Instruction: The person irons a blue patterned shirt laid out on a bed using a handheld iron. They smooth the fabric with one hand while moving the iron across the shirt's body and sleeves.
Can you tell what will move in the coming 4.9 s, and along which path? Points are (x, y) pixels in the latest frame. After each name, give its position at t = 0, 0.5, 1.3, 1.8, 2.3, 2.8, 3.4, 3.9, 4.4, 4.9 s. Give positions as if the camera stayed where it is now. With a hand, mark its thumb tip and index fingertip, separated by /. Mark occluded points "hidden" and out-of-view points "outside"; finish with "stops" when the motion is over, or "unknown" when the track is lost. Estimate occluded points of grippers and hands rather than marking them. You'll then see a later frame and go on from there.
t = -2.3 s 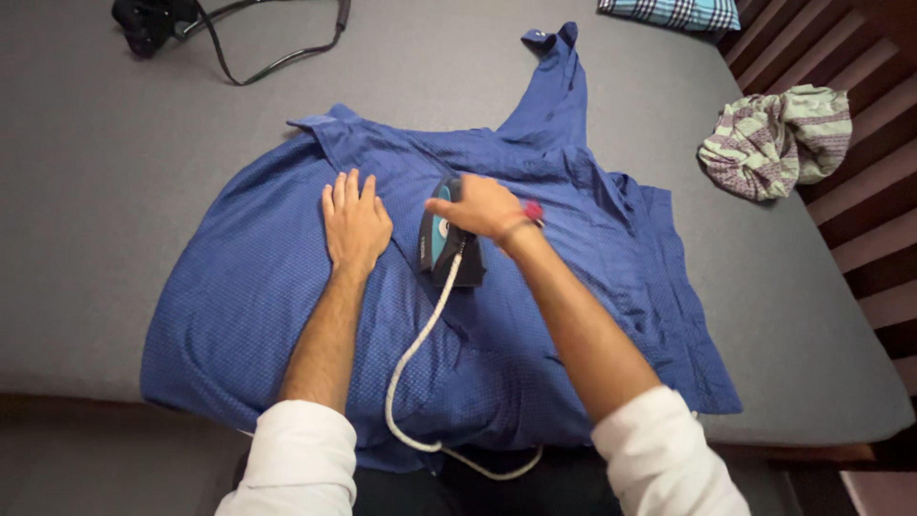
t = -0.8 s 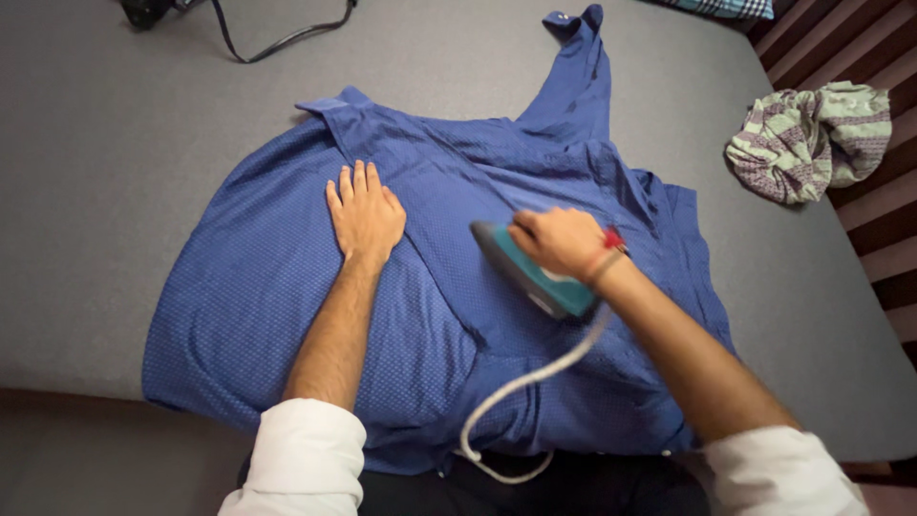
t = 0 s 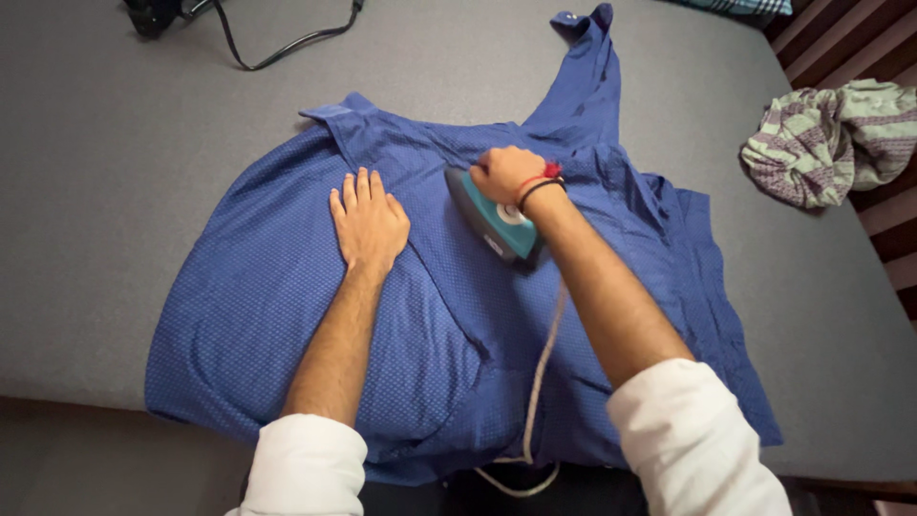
teal and black corded iron: (496, 218) (546, 307) (451, 236) (521, 281) (499, 218) (502, 213) (495, 242) (435, 197) (545, 305) (516, 247)
left hand: (390, 198)/(371, 174) (386, 191)/(375, 172) (357, 174)/(343, 151) (358, 175)/(344, 153) (360, 174)/(345, 151) (364, 156)/(342, 126) (359, 153)/(343, 121) (356, 153)/(339, 123) (350, 141)/(334, 115) (428, 229)/(407, 193)
right hand: (472, 171)/(482, 174) (511, 273)/(518, 264) (414, 194)/(430, 198) (489, 240)/(513, 246) (472, 172)/(484, 176) (471, 170)/(488, 177) (467, 217)/(469, 211) (400, 151)/(422, 155) (514, 268)/(524, 265) (491, 201)/(512, 207)

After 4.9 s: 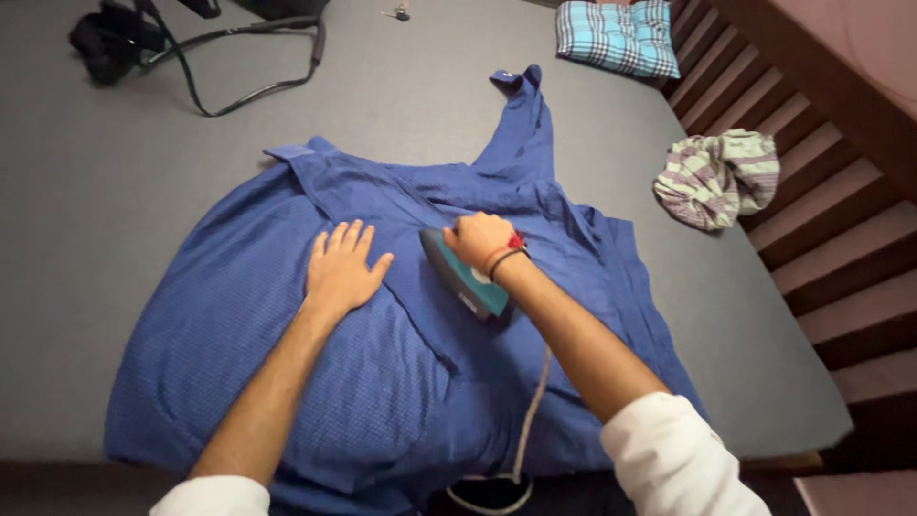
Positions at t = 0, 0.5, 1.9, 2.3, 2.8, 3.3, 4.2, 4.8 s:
teal and black corded iron: (470, 274) (454, 251) (478, 289) (481, 286) (458, 252) (503, 301) (454, 301) (429, 306)
left hand: (387, 259)/(366, 226) (366, 250)/(345, 217) (327, 241)/(319, 208) stops
right hand: (445, 232)/(464, 237) (430, 209)/(442, 213) (450, 250)/(469, 256) (452, 244)/(476, 251) (435, 209)/(453, 217) (475, 263)/(496, 268) (422, 262)/(446, 268) (391, 269)/(419, 272)

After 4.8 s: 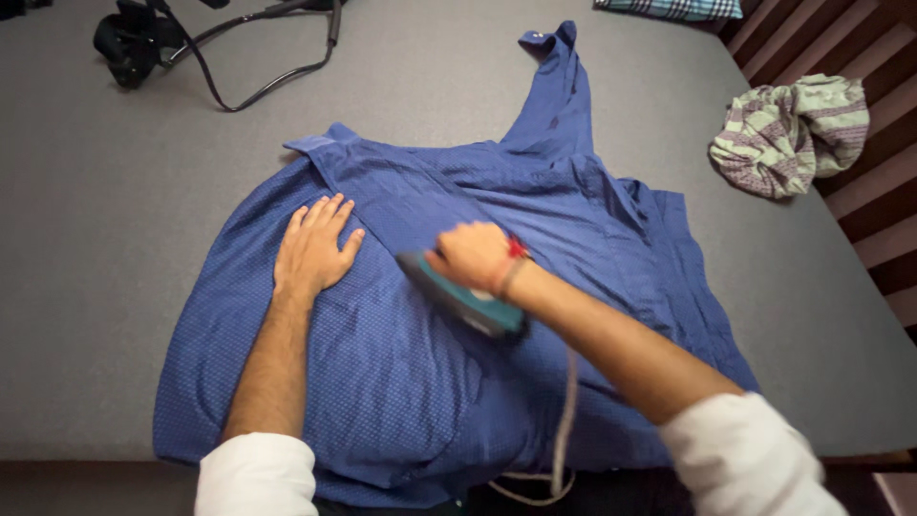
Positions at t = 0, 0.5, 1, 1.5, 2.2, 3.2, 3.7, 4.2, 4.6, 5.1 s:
teal and black corded iron: (467, 295) (489, 247) (535, 267) (574, 293) (495, 228) (484, 247) (469, 296) (431, 251) (502, 299) (463, 229)
left hand: (361, 234)/(348, 201) (362, 234)/(349, 200) (362, 230)/(349, 197) (387, 216)/(384, 187) (408, 218)/(386, 192) (373, 216)/(354, 183) (372, 217)/(348, 184) (367, 215)/(341, 183) stops
right hand: (426, 259)/(455, 259) (463, 202)/(484, 209) (502, 223)/(522, 229) (545, 247)/(568, 254) (461, 189)/(480, 189) (448, 222)/(467, 220) (427, 261)/(458, 263) (400, 205)/(419, 208) (464, 256)/(489, 260) (439, 181)/(458, 186)

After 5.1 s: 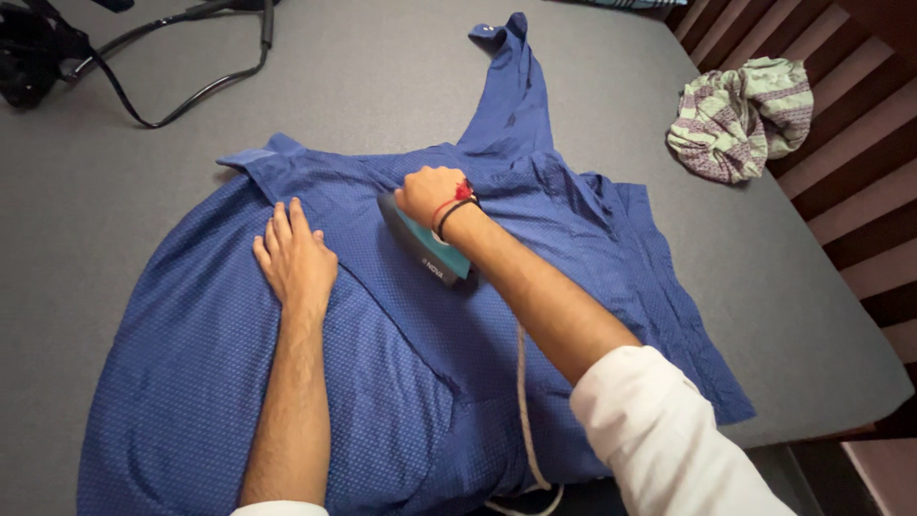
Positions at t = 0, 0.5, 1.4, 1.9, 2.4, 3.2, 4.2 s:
teal and black corded iron: (427, 239) (480, 262) (492, 260) (445, 235) (484, 310) (449, 243) (464, 248)
left hand: (320, 235)/(292, 201) (316, 228)/(291, 201) (366, 282)/(353, 251) (361, 273)/(342, 251) (361, 275)/(337, 252) stops
right hand: (397, 192)/(418, 195) (449, 216)/(470, 218) (461, 218)/(480, 218) (413, 198)/(432, 193) (443, 296)/(462, 279) (415, 201)/(435, 197) (431, 208)/(452, 202)

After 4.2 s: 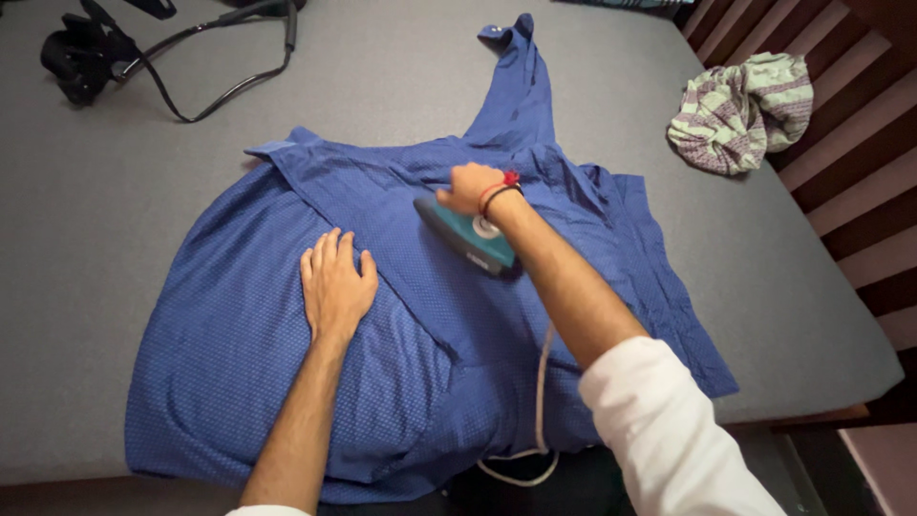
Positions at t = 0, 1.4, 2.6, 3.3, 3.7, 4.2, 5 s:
teal and black corded iron: (470, 234) (463, 238) (444, 230) (446, 232) (452, 238) (470, 301) (463, 302)
right hand: (439, 194)/(459, 190) (431, 196)/(452, 191) (406, 206)/(426, 200) (408, 200)/(430, 195) (413, 201)/(440, 194) (423, 271)/(453, 267) (420, 261)/(446, 262)

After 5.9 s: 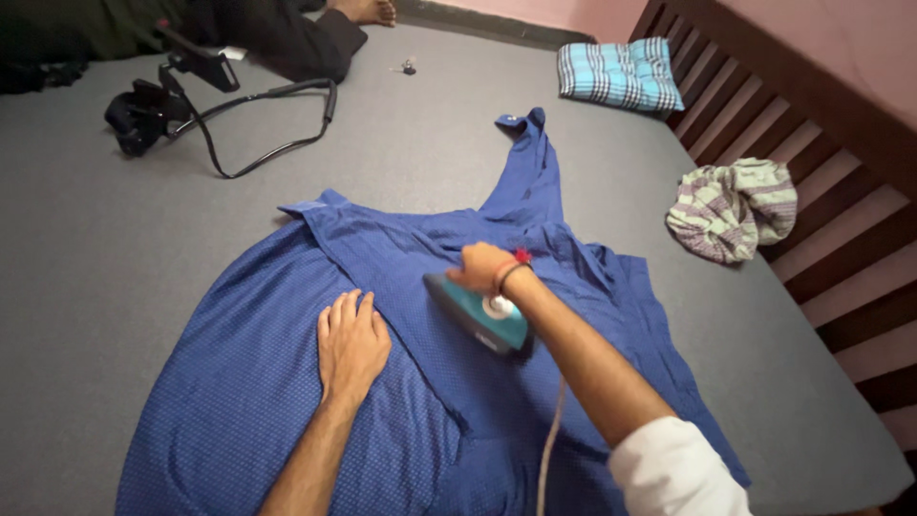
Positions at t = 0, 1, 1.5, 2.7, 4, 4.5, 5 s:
teal and black corded iron: (483, 312) (463, 320) (483, 361) (432, 302) (451, 328) (449, 310) (393, 350)
left hand: (375, 313)/(366, 292) (379, 310)/(370, 290) (377, 315)/(369, 295) (384, 314)/(375, 293) (452, 304)/(442, 295) (467, 283)/(427, 239) (385, 343)/(397, 294)
right hand: (448, 273)/(472, 272) (431, 275)/(453, 277) (460, 332)/(468, 299) (418, 275)/(429, 272) (433, 271)/(445, 284) (518, 326)/(518, 298) (519, 332)/(520, 302)

